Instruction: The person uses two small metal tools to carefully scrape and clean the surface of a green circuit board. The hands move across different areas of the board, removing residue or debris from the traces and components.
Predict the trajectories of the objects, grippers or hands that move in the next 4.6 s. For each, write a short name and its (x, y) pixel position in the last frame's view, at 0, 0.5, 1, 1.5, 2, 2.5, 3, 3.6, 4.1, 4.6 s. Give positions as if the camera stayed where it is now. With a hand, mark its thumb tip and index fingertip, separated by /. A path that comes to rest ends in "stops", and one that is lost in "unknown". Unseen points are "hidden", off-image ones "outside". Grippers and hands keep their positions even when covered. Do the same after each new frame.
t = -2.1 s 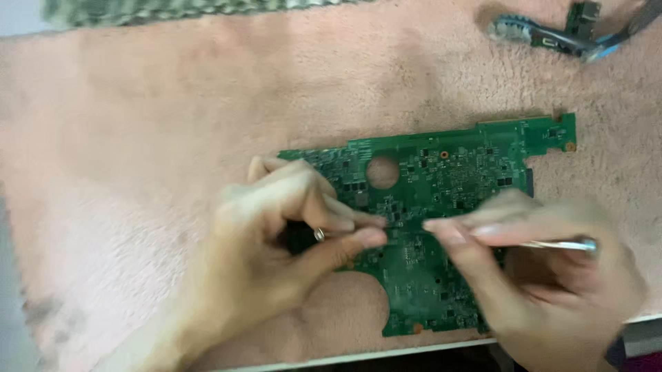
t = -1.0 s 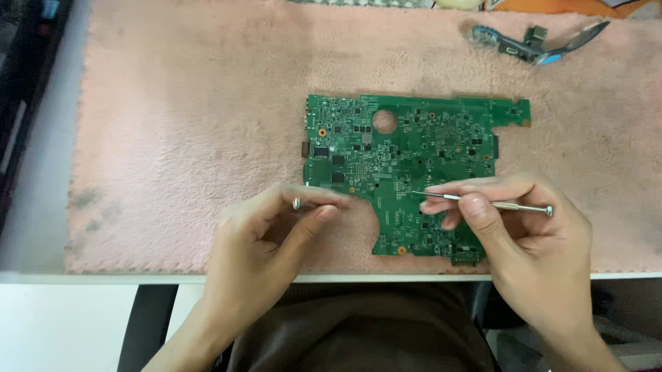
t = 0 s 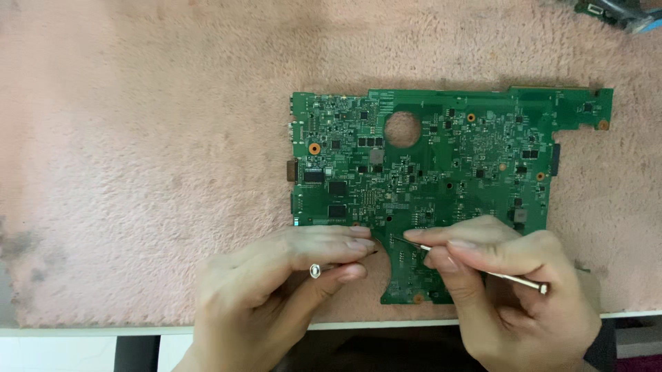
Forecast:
small silver precision screwdriver with black tip: (341, 263) (343, 263) (339, 267) (341, 265) (341, 249) (339, 255) (341, 255) (355, 270) stops
slim silver precision screwdriver: (476, 265) (476, 266) (477, 268) (478, 271) (474, 264) (473, 266) (477, 263) (494, 278) (486, 284) (489, 282)
left hand: (357, 270)/(363, 254) (357, 269)/(363, 254) (353, 278)/(358, 263) (356, 277)/(356, 256) (365, 255)/(355, 240) (362, 254)/(356, 244) (361, 252)/(356, 243) (373, 274)/(370, 261) (376, 278)/(375, 264) (377, 281)/(373, 267)
right hand: (441, 254)/(457, 250) (447, 259)/(459, 255) (449, 259)/(463, 251) (445, 261)/(461, 243) (444, 258)/(430, 232) (444, 254)/(435, 232) (440, 254)/(446, 235) (461, 267)/(467, 251) (448, 279)/(462, 265) (453, 276)/(463, 272)

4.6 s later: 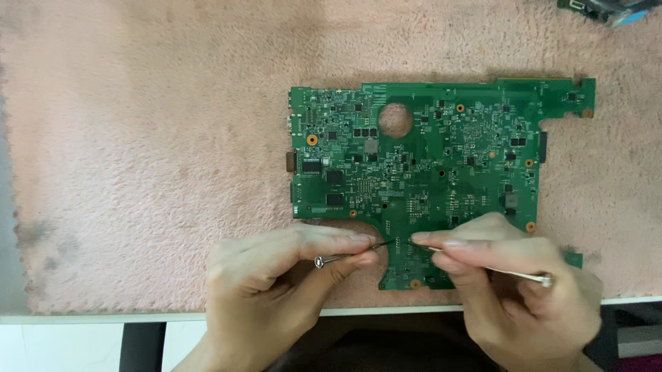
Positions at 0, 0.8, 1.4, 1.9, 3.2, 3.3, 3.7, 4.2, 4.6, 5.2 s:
small silver precision screwdriver with black tip: (353, 253) (352, 257) (353, 258) (353, 254) (345, 292) stops
slim silver precision screwdriver: (479, 263) (478, 274) (482, 273) (474, 264) (468, 304) (466, 303) (464, 301) (460, 300) (459, 300) (465, 302)
left hand: (371, 262)/(367, 248) (369, 266)/(368, 253) (368, 265)/(367, 253) (370, 264)/(366, 249) (362, 301)/(354, 291) (362, 299)/(354, 293) (362, 296)/(354, 288) stops
right hand: (445, 260)/(453, 254) (442, 270)/(454, 256) (443, 268)/(451, 250) (435, 255)/(452, 241) (428, 283)/(456, 292) (425, 278)/(456, 294) (426, 278)/(459, 294) (423, 284)/(450, 283) (419, 285)/(441, 281) (424, 286)/(450, 284)

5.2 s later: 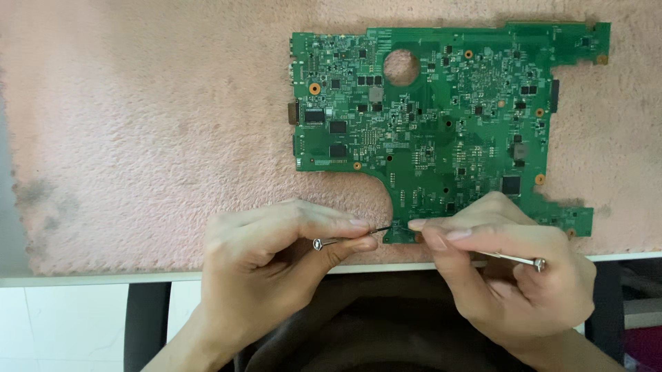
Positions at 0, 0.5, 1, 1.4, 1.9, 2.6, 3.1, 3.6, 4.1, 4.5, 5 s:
small silver precision screwdriver with black tip: (352, 237) (353, 236) (352, 236) (352, 237) (352, 236) (353, 236) (357, 252) (373, 255) stops
slim silver precision screwdriver: (474, 250) (477, 249) (477, 253) (481, 254) (472, 250) (484, 252) (520, 266) (491, 267) (489, 266) (496, 262) (496, 259)
left hand: (372, 248)/(362, 233) (369, 249)/(362, 234) (372, 249)/(362, 235) (372, 249)/(362, 234) (371, 249)/(363, 234) (370, 247)/(364, 235) (383, 260)/(375, 244) (397, 265)/(389, 253) (399, 268)/(389, 253) (394, 265)/(388, 253) (393, 261)/(387, 250)
right hand: (431, 238)/(459, 232) (432, 231)/(462, 234) (434, 234)/(462, 236) (438, 234)/(469, 242) (433, 234)/(460, 232) (438, 234)/(469, 233) (468, 240)/(503, 244) (451, 259)/(473, 262) (452, 260)/(479, 254) (454, 248)/(492, 251) (454, 243)/(487, 245)

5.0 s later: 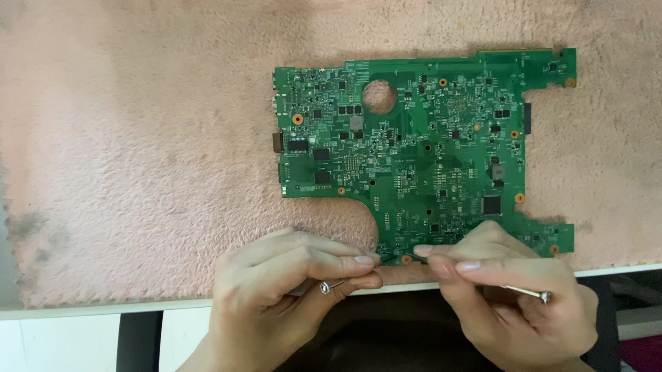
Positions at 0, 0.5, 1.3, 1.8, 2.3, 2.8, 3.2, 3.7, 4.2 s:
small silver precision screwdriver with black tip: (355, 276) (356, 272) (353, 269) (352, 270) (354, 263) (353, 253) stops
slim silver precision screwdriver: (477, 278) (471, 276) (468, 268) (478, 270) (477, 261) (471, 255) (469, 267) (469, 264) (473, 256)
left hand: (376, 284)/(370, 273) (375, 279)/(372, 269) (373, 277)/(364, 266) (370, 272)/(365, 263) (369, 269)/(366, 258) (371, 256)/(365, 247) stops
right hand: (437, 263)/(467, 264) (429, 263)/(457, 265) (434, 263)/(462, 254) (440, 264)/(471, 257) (436, 253)/(470, 247) (442, 246)/(461, 251) (433, 263)/(457, 264) (435, 259)/(451, 256) (435, 244)/(466, 246)

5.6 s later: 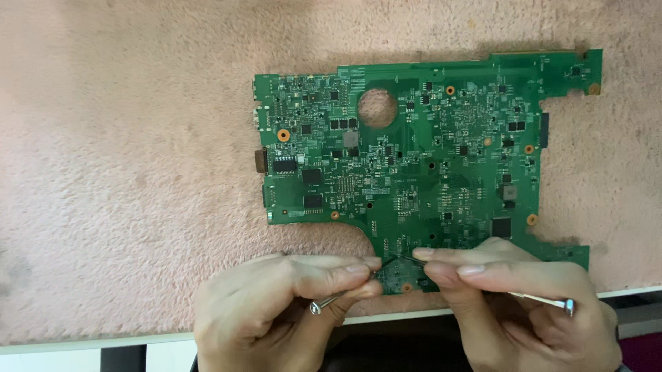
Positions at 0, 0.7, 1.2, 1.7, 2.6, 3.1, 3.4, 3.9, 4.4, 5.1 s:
small silver precision screwdriver with black tip: (354, 284) (357, 288) (361, 287) (373, 318) (377, 312) (377, 306) (376, 307) (386, 305) (383, 302) (376, 298)
slim silver precision screwdriver: (489, 283) (497, 287) (494, 287) (540, 309) (518, 310) (504, 307) (511, 303) (517, 299) (514, 297) (511, 293)
left hand: (377, 283)/(364, 279) (380, 285)/(369, 281) (386, 286)/(369, 282) (394, 316)/(389, 314) (393, 311)/(389, 310) (395, 304)/(388, 304) (396, 303)/(387, 306) (403, 298)/(395, 305) (405, 298)/(395, 304) (396, 298)/(389, 297)
right hand: (438, 258)/(461, 271) (442, 261)/(474, 277) (442, 268)/(468, 275) (486, 283)/(513, 291) (463, 289)/(492, 294) (449, 295)/(479, 293) (460, 281)/(488, 292) (462, 276)/(497, 288) (457, 280)/(495, 285) (455, 277)/(494, 283)

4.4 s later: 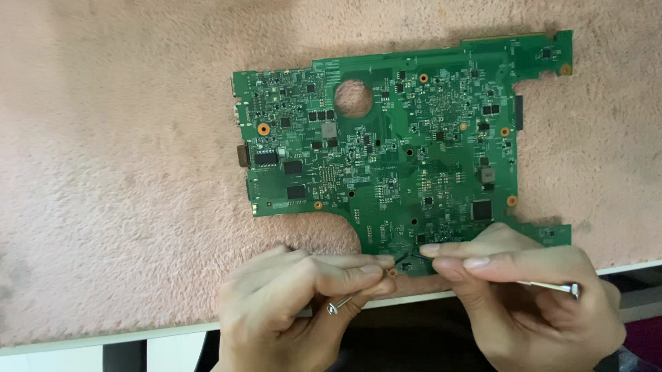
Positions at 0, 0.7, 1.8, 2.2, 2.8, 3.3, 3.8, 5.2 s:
small silver precision screwdriver with black tip: (366, 284) (359, 280) (359, 280) (361, 279) (359, 277) (364, 275) (372, 272) (351, 260)
slim silver precision screwdriver: (494, 274) (492, 271) (491, 274) (491, 269) (492, 269) (539, 255) (502, 252) (488, 250)
left hand: (387, 278)/(377, 285) (378, 279)/(371, 279) (381, 279)/(372, 280) (381, 277)/(370, 279) (384, 276)/(368, 276) (385, 263)/(376, 271) (394, 265)/(384, 263) (380, 251)/(363, 255)
right hand: (440, 261)/(475, 263) (439, 259)/(475, 262) (437, 267)/(469, 262) (440, 258)/(480, 259) (438, 257)/(475, 253) (480, 237)/(525, 238) (438, 237)/(479, 238) (438, 241)/(465, 241)

